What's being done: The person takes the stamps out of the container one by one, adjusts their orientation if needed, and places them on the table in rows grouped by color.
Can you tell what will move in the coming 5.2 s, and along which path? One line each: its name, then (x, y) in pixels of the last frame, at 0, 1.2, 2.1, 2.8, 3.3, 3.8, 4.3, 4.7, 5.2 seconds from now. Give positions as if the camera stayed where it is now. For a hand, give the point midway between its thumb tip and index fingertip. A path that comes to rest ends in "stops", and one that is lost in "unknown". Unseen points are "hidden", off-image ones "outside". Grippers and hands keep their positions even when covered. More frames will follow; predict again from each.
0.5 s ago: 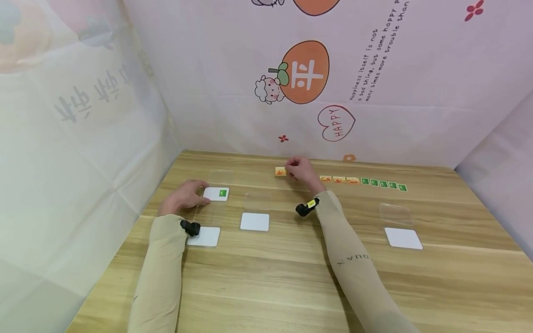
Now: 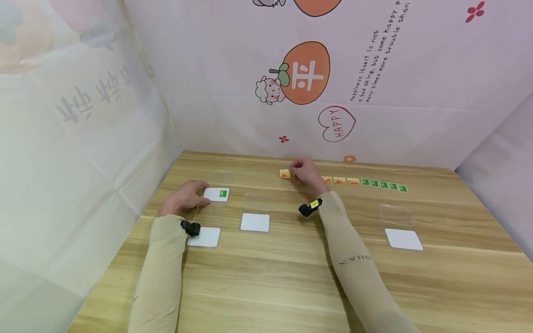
right hand: (295, 169) (297, 171) (294, 170) (286, 172) (278, 174) (271, 177) (264, 180) (259, 184) (251, 185)

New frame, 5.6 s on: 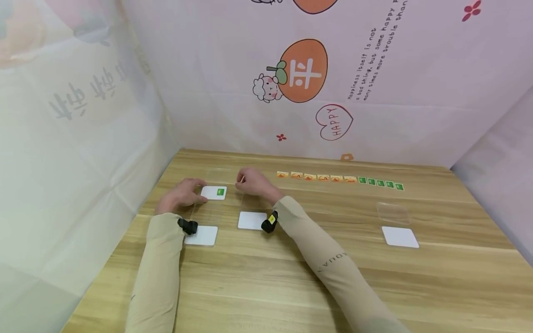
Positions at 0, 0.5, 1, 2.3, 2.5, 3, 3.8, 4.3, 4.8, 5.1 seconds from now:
green stamp: (221, 192) (221, 192) (221, 192) (220, 192) (220, 192) (220, 193) (224, 189) (233, 190) (240, 193) (247, 194)
right hand: (242, 185) (235, 187) (229, 189) (227, 193) (227, 192) (229, 191) (232, 188) (242, 189) (249, 192) (254, 191)

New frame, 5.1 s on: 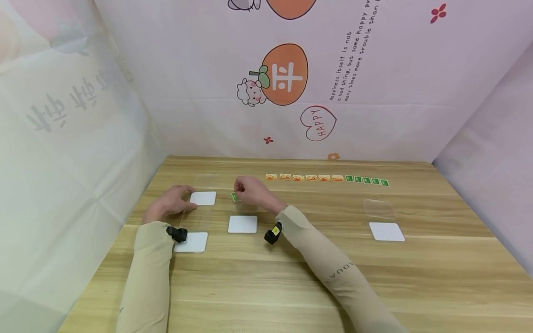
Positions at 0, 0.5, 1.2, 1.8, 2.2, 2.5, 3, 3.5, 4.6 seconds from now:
green stamp: (236, 197) (246, 195) (258, 190) (273, 184) (284, 181) (290, 178) (302, 177) (310, 177) (327, 181)
right hand: (242, 194) (251, 192) (264, 187) (278, 180) (290, 177) (296, 174) (307, 173) (316, 173) (334, 176)

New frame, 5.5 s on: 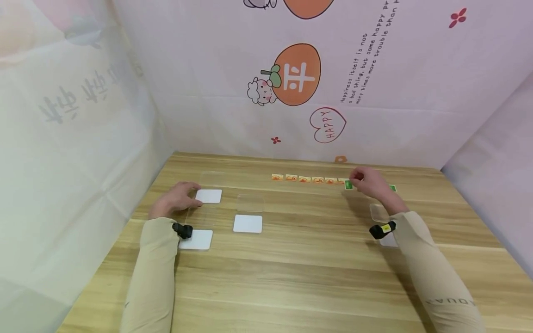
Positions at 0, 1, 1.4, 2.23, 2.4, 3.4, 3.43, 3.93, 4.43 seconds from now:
green stamp: (349, 185) (357, 184) (362, 183) (372, 184) (374, 184) (384, 186) (385, 186) (392, 187) (398, 188)
right hand: (355, 180) (363, 180) (368, 179) (379, 180) (380, 180) (392, 180) (393, 180) (399, 182) (407, 182)

